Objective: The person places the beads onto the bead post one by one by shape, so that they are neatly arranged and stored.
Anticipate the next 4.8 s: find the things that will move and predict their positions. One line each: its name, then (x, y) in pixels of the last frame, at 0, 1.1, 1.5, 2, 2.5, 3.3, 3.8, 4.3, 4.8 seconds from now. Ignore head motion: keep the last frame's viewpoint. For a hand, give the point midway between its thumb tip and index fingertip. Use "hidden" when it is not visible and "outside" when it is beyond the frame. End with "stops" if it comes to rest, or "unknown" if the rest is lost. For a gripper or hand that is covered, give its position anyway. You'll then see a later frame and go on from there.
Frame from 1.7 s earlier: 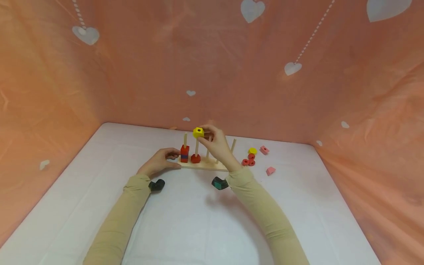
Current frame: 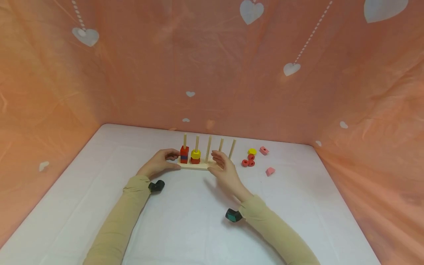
yellow wooden bead: (252, 152) (252, 152) (252, 151) (253, 152) (252, 154) (255, 135) (236, 124) (209, 126) (197, 132)
small red bead: (251, 157) (251, 157) (251, 157) (251, 157) (245, 158) (238, 153) stops
right hand: (208, 160) (253, 148) (251, 149) (249, 151) (249, 154) (252, 134) (234, 122) (206, 126) (194, 131)

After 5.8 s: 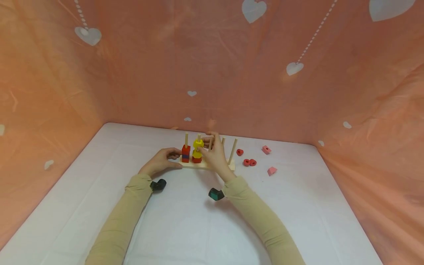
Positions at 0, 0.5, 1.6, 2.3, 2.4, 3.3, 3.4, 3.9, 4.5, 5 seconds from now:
small red bead: (253, 163) (253, 163) (253, 163) (253, 164) (253, 163) (255, 166) (255, 166) (256, 160) (252, 134) (228, 127)
right hand: (199, 140) (200, 145) (247, 160) (249, 162) (249, 162) (251, 166) (251, 167) (252, 161) (247, 133) (224, 128)

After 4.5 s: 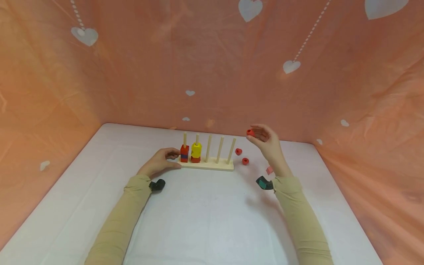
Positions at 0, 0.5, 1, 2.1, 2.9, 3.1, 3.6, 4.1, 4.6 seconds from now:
small red bead: (250, 133) (227, 126) (212, 127) (210, 139) (208, 158) stops
right hand: (246, 132) (223, 127) (209, 128) (207, 138) (205, 158) (206, 158) (214, 158) (231, 163) (245, 158)

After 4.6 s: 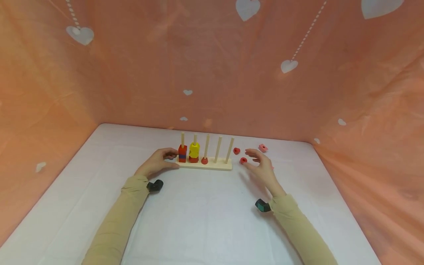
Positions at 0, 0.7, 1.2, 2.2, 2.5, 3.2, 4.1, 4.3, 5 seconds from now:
small red bead: (243, 160) (243, 161) (243, 161) (246, 156) (248, 148) (234, 130) (210, 133) (209, 133) (207, 142)
right hand: (242, 157) (239, 159) (239, 162) (242, 157) (244, 148) (230, 131) (206, 133) (205, 133) (204, 141)

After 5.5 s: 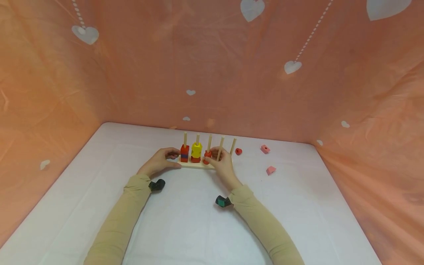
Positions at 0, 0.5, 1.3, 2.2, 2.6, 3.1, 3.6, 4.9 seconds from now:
right hand: (205, 154) (205, 157) (230, 164) (239, 151) (237, 150) (237, 153) (239, 155) (236, 156)

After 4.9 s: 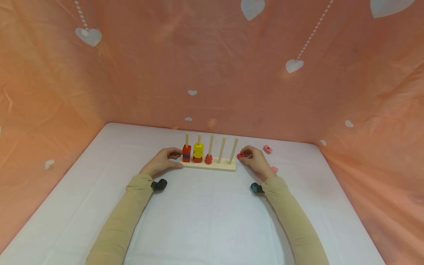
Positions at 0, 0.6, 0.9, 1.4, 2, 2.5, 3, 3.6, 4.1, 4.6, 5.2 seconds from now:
small red bead: (240, 156) (244, 138) (243, 131) (227, 125) (214, 132) (212, 137) (211, 144) (210, 154) stops
right hand: (237, 156) (241, 139) (240, 132) (225, 125) (211, 133) (208, 138) (210, 142) (208, 155) (217, 156) (243, 163) (273, 165)

